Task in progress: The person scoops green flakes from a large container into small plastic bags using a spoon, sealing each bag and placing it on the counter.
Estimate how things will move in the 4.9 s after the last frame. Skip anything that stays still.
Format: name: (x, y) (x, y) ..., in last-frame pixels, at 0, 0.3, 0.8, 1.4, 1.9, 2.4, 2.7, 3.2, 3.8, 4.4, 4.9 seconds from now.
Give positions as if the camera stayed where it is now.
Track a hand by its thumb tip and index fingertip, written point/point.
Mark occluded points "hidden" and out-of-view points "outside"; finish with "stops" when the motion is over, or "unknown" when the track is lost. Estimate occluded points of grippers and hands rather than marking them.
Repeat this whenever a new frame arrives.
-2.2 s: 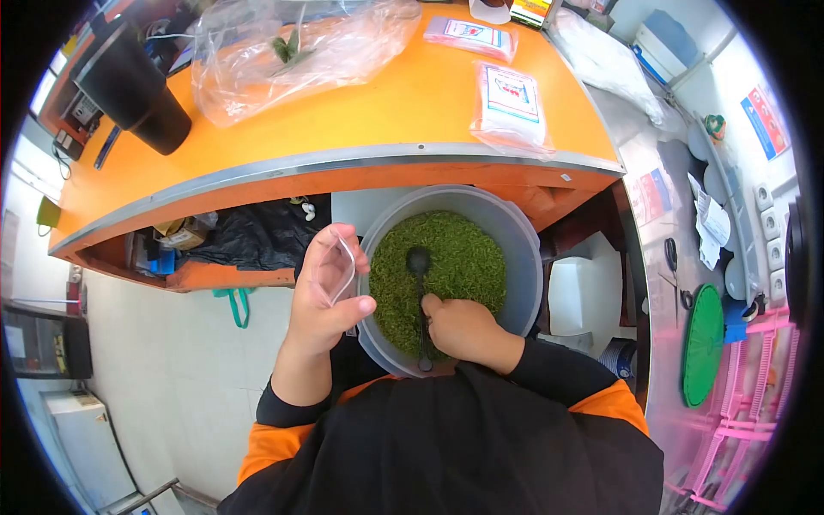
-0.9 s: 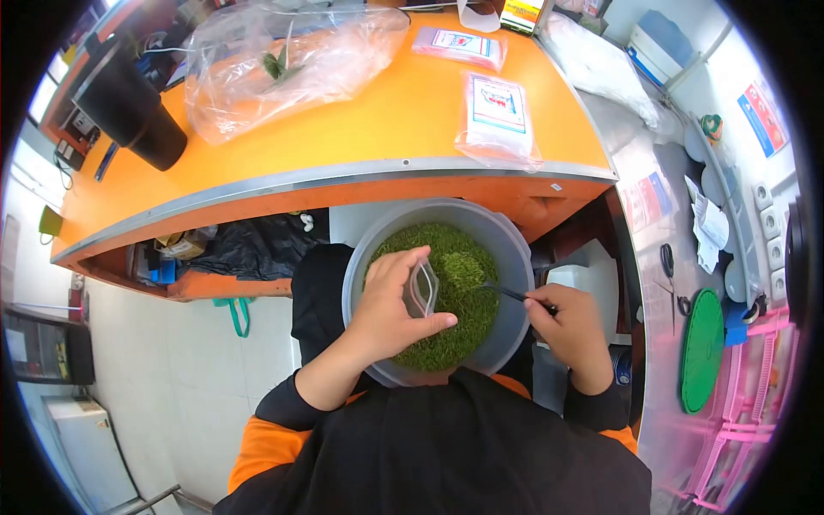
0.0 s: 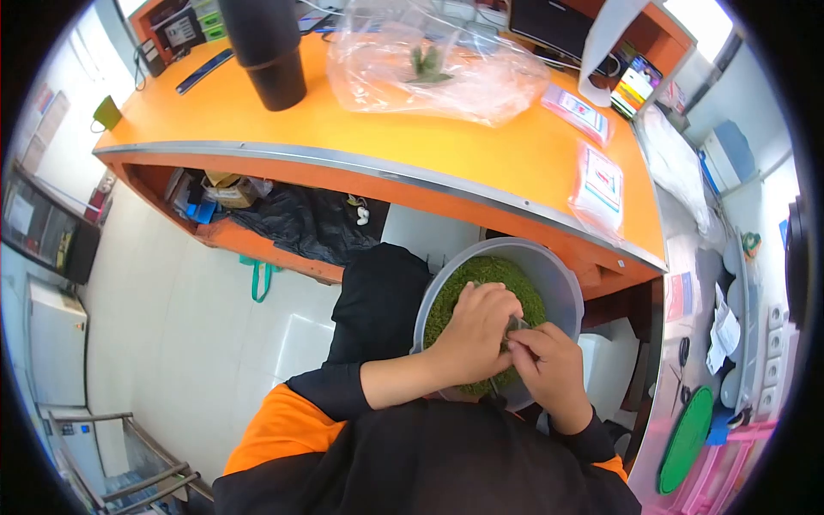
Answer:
small clear zip bag: (512, 335) (510, 336) (528, 353) (515, 351) (492, 139) (453, 67) stops
small clear zip bag: hidden hidden hidden hidden hidden hidden hidden hidden (610, 223) (550, 310) (517, 335)
left hand: (512, 349)/(520, 307) (517, 349)/(522, 321) (521, 357)/(503, 348) (518, 350)/(510, 345) (484, 89)/(471, 89) (519, 173)/(499, 149) (588, 256)/(581, 223) (595, 199)/(588, 190) (592, 205)/(584, 186) (534, 344)/(524, 332) (508, 343)/(495, 339)
right hand: (511, 350)/(515, 337) (527, 348)/(524, 342) (551, 352)/(569, 335) (531, 345)/(529, 349) (574, 320)/(574, 314) (632, 260)/(640, 250) (615, 236)/(621, 225) (606, 230)/(608, 212) (616, 241)/(630, 253) (559, 326)/(567, 320) (531, 342)/(533, 340)

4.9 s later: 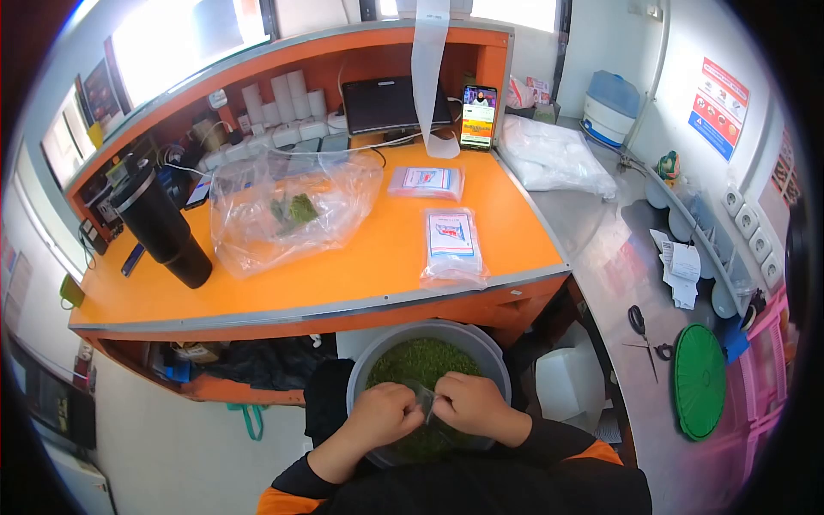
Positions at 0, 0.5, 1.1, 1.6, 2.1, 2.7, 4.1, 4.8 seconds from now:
black spoon: hidden hidden (419, 414) (431, 416) (480, 375) (450, 374) (423, 416) (423, 416)
small clear zip bag: (424, 402) (422, 412) (328, 403) (344, 392) (405, 387) (411, 386) (314, 244) hidden
left hand: (420, 411)/(406, 411) (436, 434)/(438, 404) (321, 417)/(354, 366) (350, 411)/(355, 357) (424, 407)/(405, 357) (428, 400)/(406, 358) (285, 238)/(279, 234) (252, 230)/(239, 208)
right hand: (437, 403)/(442, 400) (438, 438)/(435, 431) (430, 430)/(434, 421) (453, 420)/(448, 416) (511, 381)/(504, 373) (458, 388)/(460, 370) (457, 304)/(452, 287) (462, 288)/(465, 277)

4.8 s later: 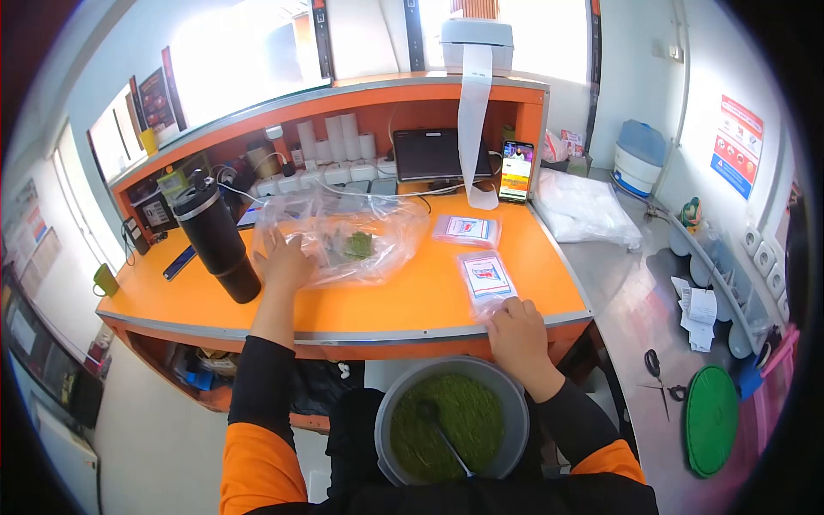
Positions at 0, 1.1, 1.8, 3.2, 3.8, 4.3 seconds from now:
black spoon: (445, 439) (445, 439) hidden (442, 426) (447, 440) (489, 406)
small clear zip bag: hidden (468, 417) (443, 441) (381, 411) (392, 414) (438, 413)
left hand: (306, 258)/(294, 236) (461, 435)/(455, 436) (447, 435)/(434, 433) (400, 443)/(394, 382) (412, 440)/(403, 386) (457, 432)/(441, 392)
right hand: (493, 328)/(496, 318) (472, 395)/(486, 398) (456, 446)/(457, 439) (458, 444)/(460, 437) (474, 440)/(474, 441) (520, 414)/(518, 406)

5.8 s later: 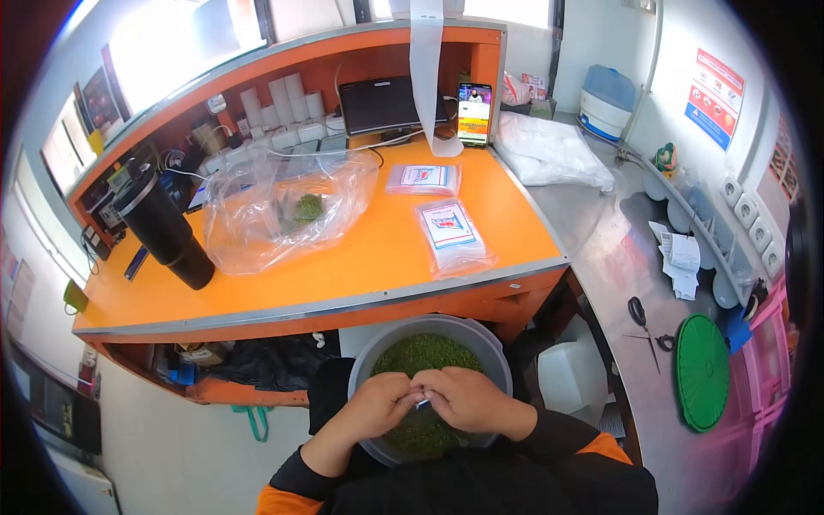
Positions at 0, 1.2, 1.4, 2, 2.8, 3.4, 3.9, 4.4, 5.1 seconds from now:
black spoon: hidden (425, 414) (425, 414) (425, 414) (425, 414) (425, 414) (415, 402) (413, 412) (431, 365)
small clear zip bag: hidden (459, 277) (444, 397) (418, 396) (418, 395) (365, 388) (326, 383) (342, 387) (411, 380)
left hand: (420, 399)/(419, 394) (398, 329)/(383, 300) (437, 397)/(442, 382) (431, 413)/(421, 406) (417, 409)/(406, 409) (376, 418)/(387, 368) (299, 378)/(344, 342) (334, 385)/(355, 350) (431, 396)/(411, 350)
right hand: (428, 398)/(416, 385) (460, 298)/(468, 292) (450, 362)/(461, 366) (424, 415)/(439, 416) (430, 417)/(428, 410) (440, 403)/(437, 387) (440, 423)/(439, 415) (440, 414)/(441, 412) (480, 372)/(480, 366)

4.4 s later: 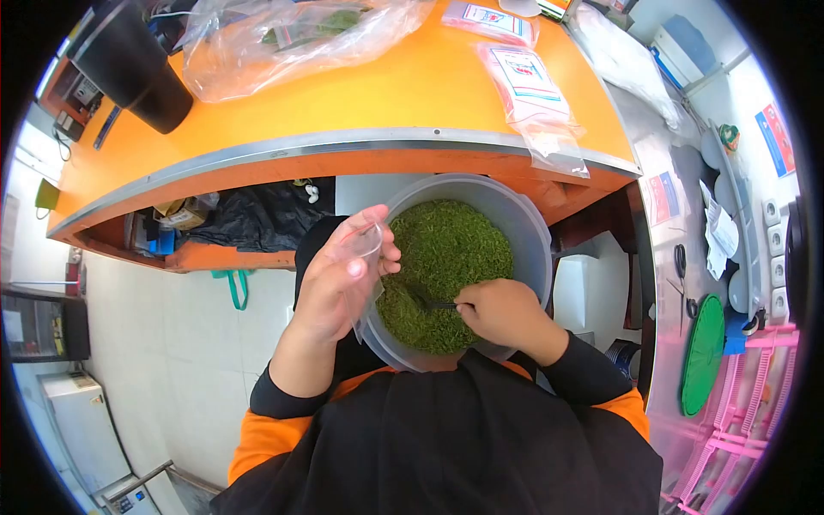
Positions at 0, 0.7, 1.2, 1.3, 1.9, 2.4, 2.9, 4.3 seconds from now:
black spoon: (442, 305) (537, 256) (538, 345) (537, 366) stops
small clear zip bag: (360, 264) (454, 262) (471, 259) (462, 273) (489, 296) (490, 298) (473, 236) hidden
small clear zip bag: (556, 148) (556, 148) (556, 148) (556, 148) (556, 148) (556, 148) (556, 148) (460, 325)
left hand: (353, 262)/(382, 208) (478, 290)/(460, 220) (484, 288)/(462, 208) (487, 294)/(456, 203) (473, 293)/(448, 296) (473, 298)/(449, 296) (460, 209)/(461, 204) (478, 326)/(464, 312)
right hand: (469, 310)/(468, 307) (557, 274)/(562, 266) (500, 276)/(500, 261) (485, 287)/(484, 283) (519, 287)/(519, 274) (514, 287)/(512, 272) (569, 202)/(589, 173) (477, 314)/(477, 322)

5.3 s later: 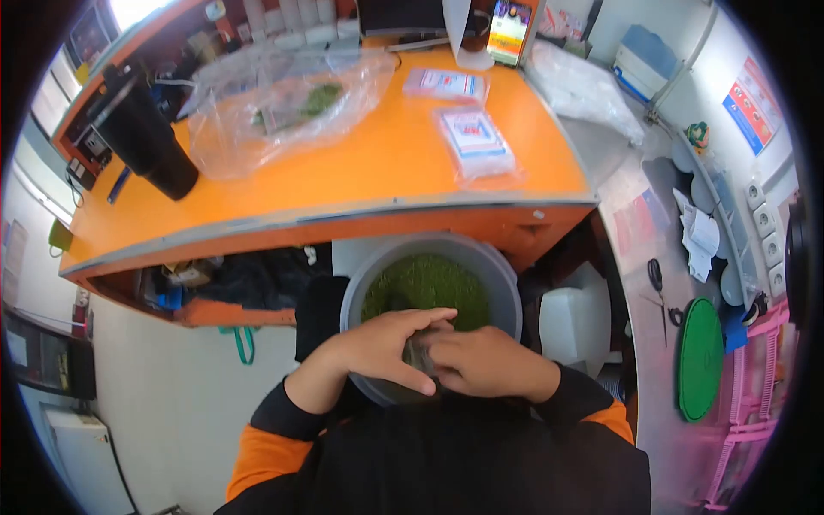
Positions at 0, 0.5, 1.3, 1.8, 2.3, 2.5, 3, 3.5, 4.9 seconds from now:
black spoon: (412, 336) (404, 328) (443, 332) (472, 319) (465, 305) (476, 283) (438, 362) stops
small clear zip bag: (424, 354) (323, 313) (359, 315) (407, 308) (424, 317) (418, 309) (422, 325) (443, 330) hidden
left hand: (439, 367)/(449, 333) (265, 287)/(355, 262) (370, 349)/(365, 269) (426, 337)/(409, 273) (443, 336)/(420, 278) (438, 334)/(411, 278) (437, 334)/(421, 266) (430, 328)/(423, 328) (433, 261)/(418, 219)
right hand: (442, 372)/(440, 365) (422, 355)/(425, 347) (471, 340)/(469, 336) (503, 330)/(501, 324) (507, 315)/(506, 305) (509, 301)/(512, 288) (440, 329)/(436, 320) (460, 318)/(460, 303) (498, 181)/(502, 177)

